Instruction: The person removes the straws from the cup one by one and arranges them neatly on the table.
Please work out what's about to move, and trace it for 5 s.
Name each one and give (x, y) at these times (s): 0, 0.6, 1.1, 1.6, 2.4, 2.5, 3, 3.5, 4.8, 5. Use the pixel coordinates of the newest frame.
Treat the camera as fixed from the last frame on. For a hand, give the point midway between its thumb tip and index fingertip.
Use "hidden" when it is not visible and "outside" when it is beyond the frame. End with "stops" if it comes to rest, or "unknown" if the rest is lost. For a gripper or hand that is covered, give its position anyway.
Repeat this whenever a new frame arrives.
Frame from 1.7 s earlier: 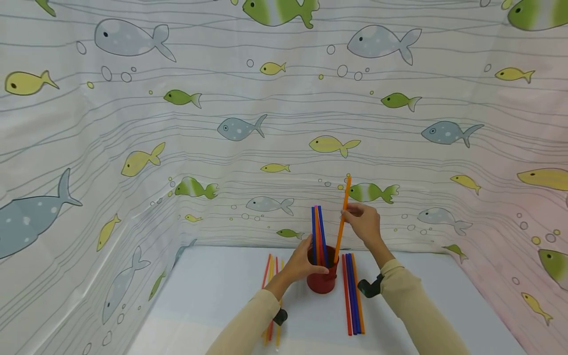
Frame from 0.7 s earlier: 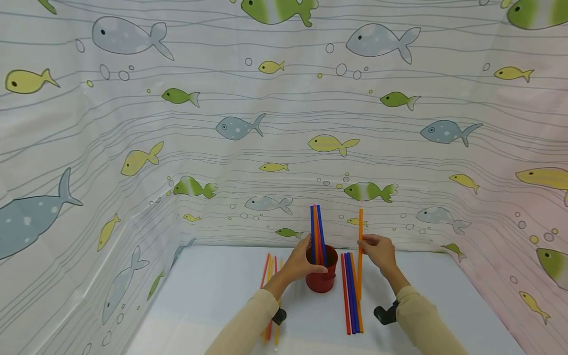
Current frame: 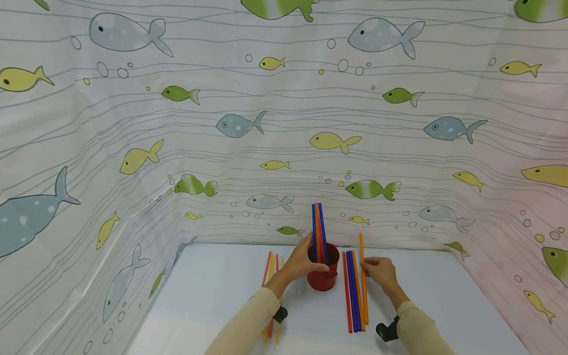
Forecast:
right hand: (359, 264) (358, 271) (357, 273) (357, 274) (357, 263) (357, 259) (345, 239) (327, 231) (319, 235) (319, 236)

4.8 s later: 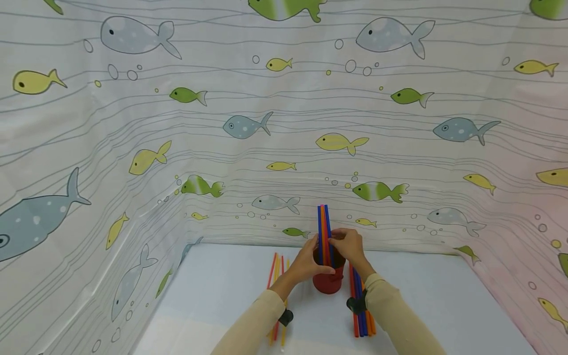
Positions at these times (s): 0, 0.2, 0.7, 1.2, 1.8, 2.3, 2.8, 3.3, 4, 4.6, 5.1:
blue straw: (329, 236) (329, 236) (329, 236) (333, 232) (342, 224) (359, 218) (372, 235) (374, 258) (374, 284) (374, 290) (374, 291)
right hand: (325, 237) (325, 238) (325, 237) (329, 230) (339, 216) (357, 208) (370, 223) (372, 245) (370, 271) (368, 277) (369, 279)

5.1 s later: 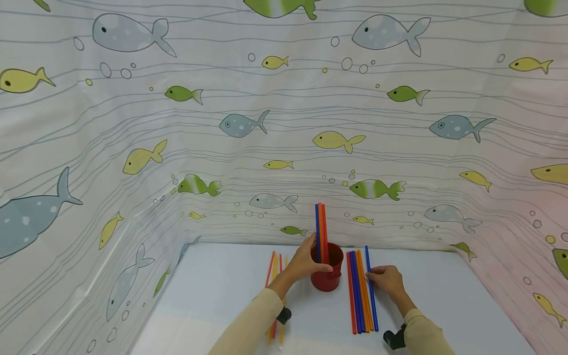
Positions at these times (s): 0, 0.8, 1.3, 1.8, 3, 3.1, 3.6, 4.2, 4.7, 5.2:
red straw: (325, 235) (325, 235) (325, 235) (325, 235) (325, 235) (325, 235) (328, 233) (327, 234) (330, 231) (336, 226)
right hand: (367, 276) (366, 274) (361, 256) (345, 236) (325, 234) (325, 234) (324, 235) (323, 234) (326, 230) (332, 218)

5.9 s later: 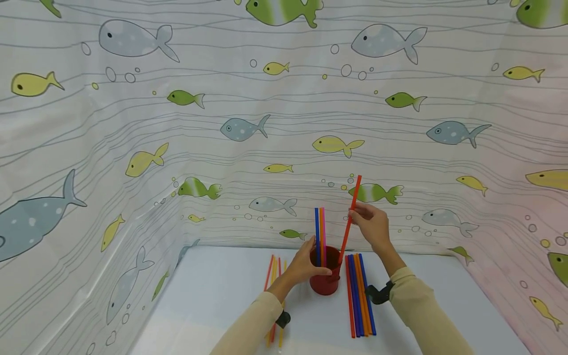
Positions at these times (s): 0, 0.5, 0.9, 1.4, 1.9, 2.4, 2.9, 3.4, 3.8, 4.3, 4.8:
red straw: (349, 221) (362, 226) (366, 254) (370, 275) (373, 287) (373, 290) stops
right hand: (347, 209) (358, 215) (363, 237) (365, 259) (368, 272) (367, 277) (366, 279) (367, 276) (362, 266) (347, 248) (331, 238)

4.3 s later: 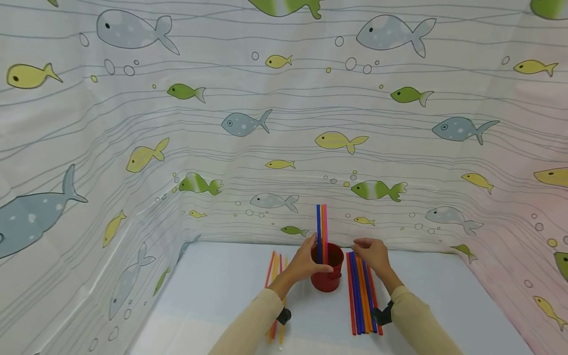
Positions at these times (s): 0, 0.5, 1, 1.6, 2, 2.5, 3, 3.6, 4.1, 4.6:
pink straw: (326, 234) (326, 234) (326, 234) (325, 234) (325, 234) (325, 234) (329, 233) (338, 226) (350, 216) (365, 222)
right hand: (349, 245) (333, 235) (325, 234) (322, 235) (322, 235) (322, 235) (324, 233) (335, 218) (348, 208) (364, 212)

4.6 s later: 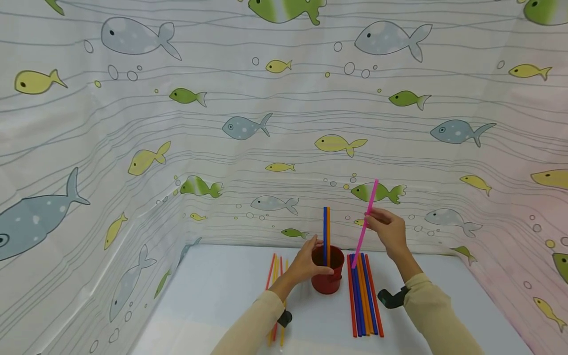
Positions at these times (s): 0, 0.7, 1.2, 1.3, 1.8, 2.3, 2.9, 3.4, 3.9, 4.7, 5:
pink straw: (365, 224) (377, 257) (379, 280) (379, 282) (379, 290) (379, 292) stops
right hand: (364, 214) (375, 242) (375, 264) (374, 266) (374, 275) (374, 280) (374, 280) (372, 266) (357, 244) (330, 236) (326, 236)

